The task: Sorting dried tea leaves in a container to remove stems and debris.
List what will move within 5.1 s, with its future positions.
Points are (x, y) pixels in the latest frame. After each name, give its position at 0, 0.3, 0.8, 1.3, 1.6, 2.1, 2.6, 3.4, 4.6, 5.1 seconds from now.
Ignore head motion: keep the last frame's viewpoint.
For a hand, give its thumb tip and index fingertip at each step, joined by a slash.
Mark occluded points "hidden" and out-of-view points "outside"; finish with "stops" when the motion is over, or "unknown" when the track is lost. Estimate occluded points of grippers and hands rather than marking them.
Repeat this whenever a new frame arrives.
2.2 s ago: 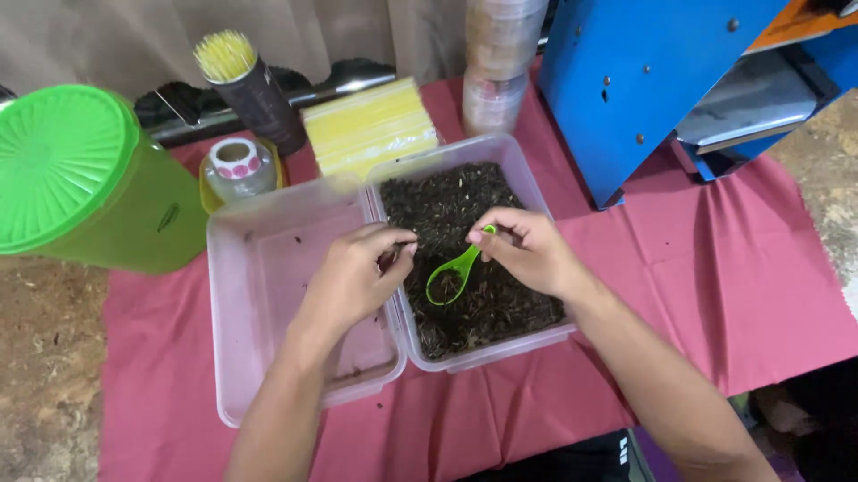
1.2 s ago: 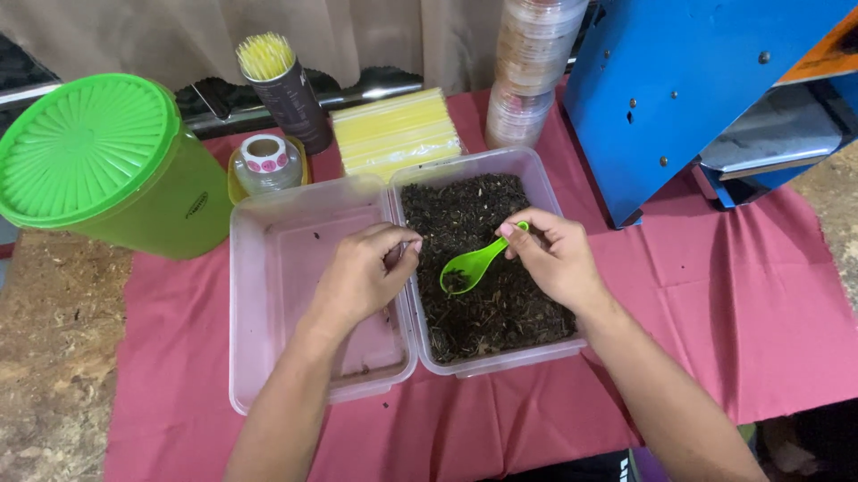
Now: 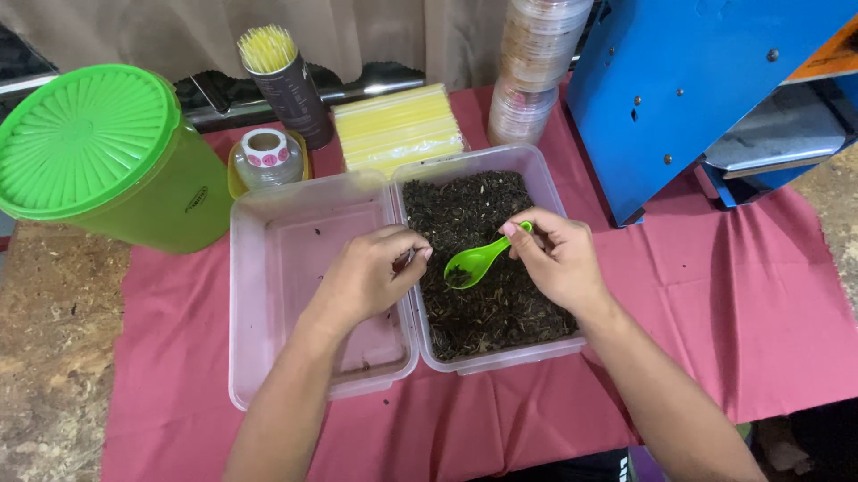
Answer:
green plastic spoon: (479, 258) (480, 257) (477, 262) (474, 251) (516, 190) (488, 226) (492, 262) (463, 298) (493, 237) (518, 208)
right hand: (510, 225)/(503, 238) (512, 222)/(504, 235) (511, 225)/(503, 236) (502, 239)/(491, 242) (534, 206)/(528, 205) (508, 237)/(496, 237) (523, 257)/(511, 262) (516, 289)/(495, 289) (528, 229)/(522, 228) (551, 197)/(545, 195)

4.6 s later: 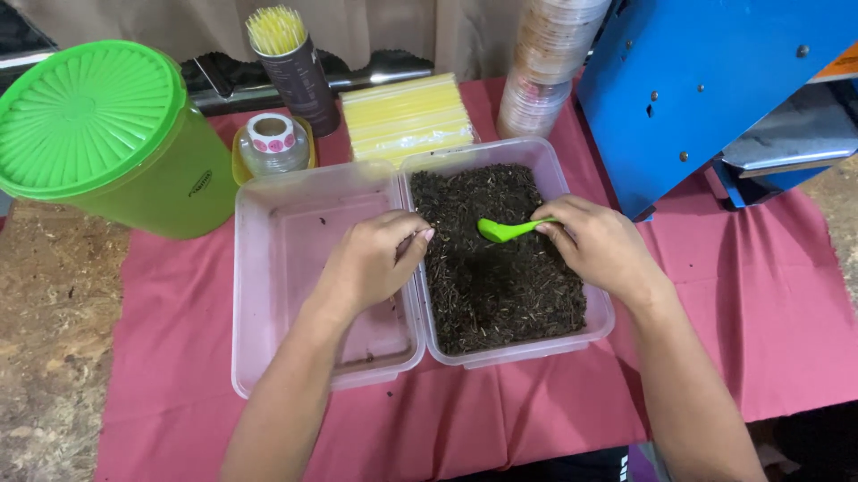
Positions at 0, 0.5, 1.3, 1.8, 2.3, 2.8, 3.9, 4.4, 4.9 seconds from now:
green plastic spoon: (504, 232) (531, 204) (541, 171) (535, 176) (512, 203) (509, 232) (502, 309) (489, 316) (479, 276)
right hand: (539, 225)/(533, 223) (565, 193)/(559, 191) (576, 184)/(564, 175) (555, 199)/(547, 195) (537, 226)/(532, 228) (525, 234)/(516, 234) (533, 269)/(524, 272) (517, 283)/(505, 285) (516, 254)/(502, 258)

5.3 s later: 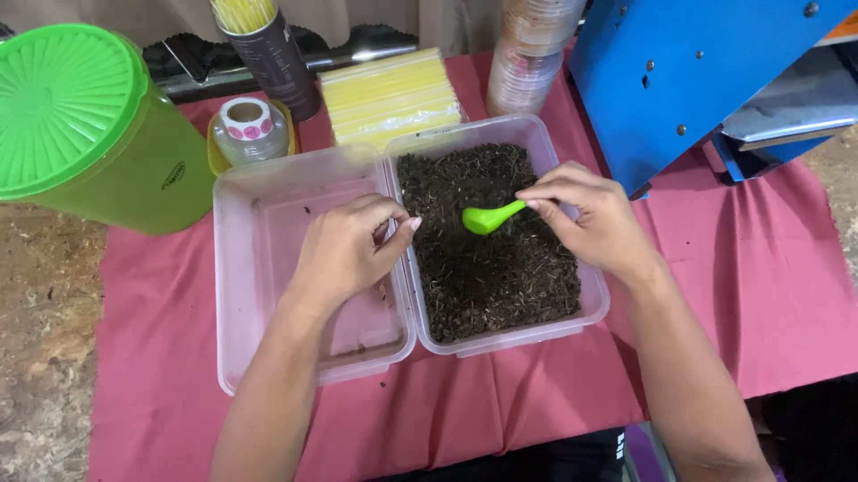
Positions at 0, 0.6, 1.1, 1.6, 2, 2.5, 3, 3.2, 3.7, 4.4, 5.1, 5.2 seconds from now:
green plastic spoon: (491, 218) (503, 200) (495, 307) (469, 258) (496, 217) (520, 164) (474, 212) (478, 234) (486, 239) (491, 211) (488, 184) (499, 186)
right hand: (530, 202)/(517, 200) (555, 187)/(540, 183) (517, 270)/(506, 277) (497, 244)/(485, 249) (534, 203)/(520, 200) (564, 166)/(551, 161) (513, 216)/(500, 219) (516, 231)/(503, 235) (522, 226)/(501, 231) (525, 200)/(512, 185) (525, 197)/(526, 196) (531, 192)/(526, 186)

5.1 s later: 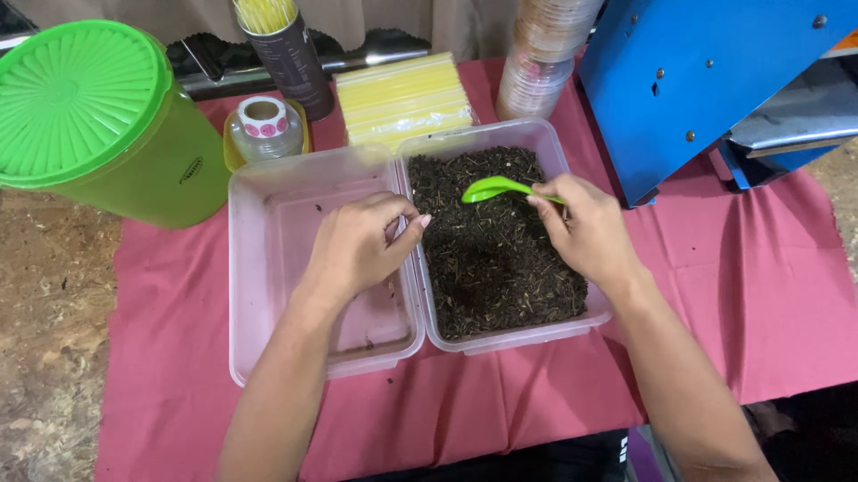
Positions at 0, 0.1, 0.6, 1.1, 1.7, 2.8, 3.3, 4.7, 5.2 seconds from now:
green plastic spoon: (497, 186) (508, 188) (464, 211) (483, 235) (498, 240) (514, 192) (506, 205) (492, 223) (492, 208)
right hand: (533, 200)/(534, 199) (539, 195)/(535, 189) (502, 234)/(485, 221) (524, 244)/(502, 234) (530, 246)/(514, 239) (556, 200)/(541, 191) (545, 217)/(530, 208) (524, 223)/(526, 222) (522, 230)/(501, 222)

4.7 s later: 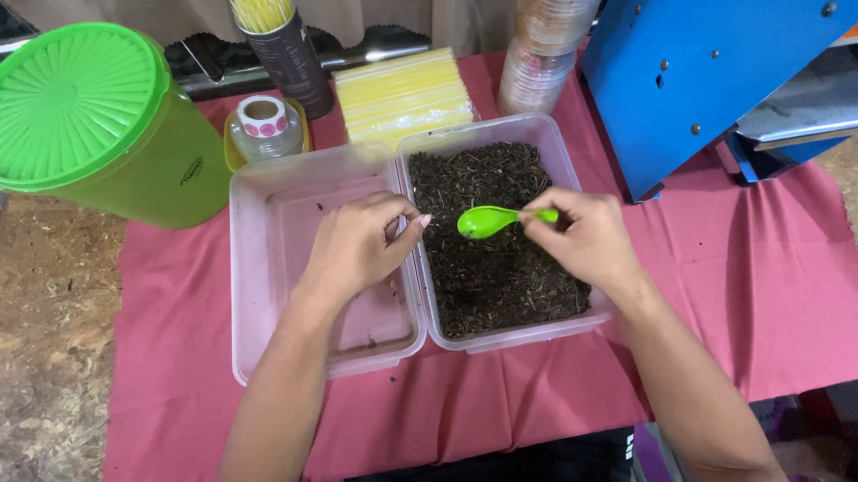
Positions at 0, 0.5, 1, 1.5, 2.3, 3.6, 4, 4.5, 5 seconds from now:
green plastic spoon: (493, 220) (493, 205) (506, 220) (526, 241) (469, 153) (473, 237) (452, 181) (486, 133) (487, 166)
right hand: (526, 220)/(528, 219) (524, 227)/(502, 219) (549, 196)/(537, 194) (566, 194)/(559, 200) (495, 165)/(477, 152) (485, 214)/(477, 222) (478, 176)/(462, 172) (503, 150)/(494, 142) (508, 162)/(494, 162)

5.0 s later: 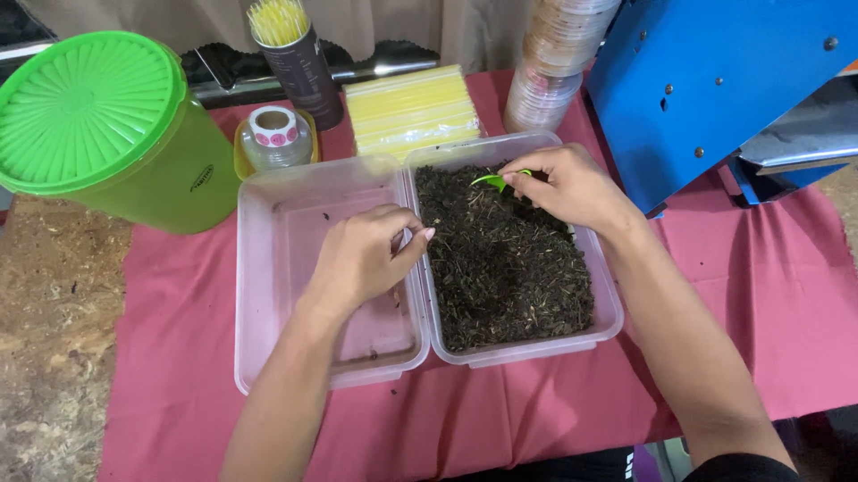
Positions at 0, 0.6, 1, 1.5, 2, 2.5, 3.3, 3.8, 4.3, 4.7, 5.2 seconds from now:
green plastic spoon: (495, 181) (467, 255) (474, 228) (481, 202) (468, 201) (507, 149) (548, 188) (530, 216) (576, 232) (581, 268) (509, 283)
right hand: (515, 178)/(502, 178) (487, 232)/(466, 240) (497, 211)/(488, 214) (509, 188)/(496, 193) (498, 188)/(494, 188) (537, 157)/(527, 152) (581, 164)/(575, 168) (568, 186)/(553, 195) (607, 195)/(597, 207) (581, 244)/(606, 254) (509, 271)/(530, 273)

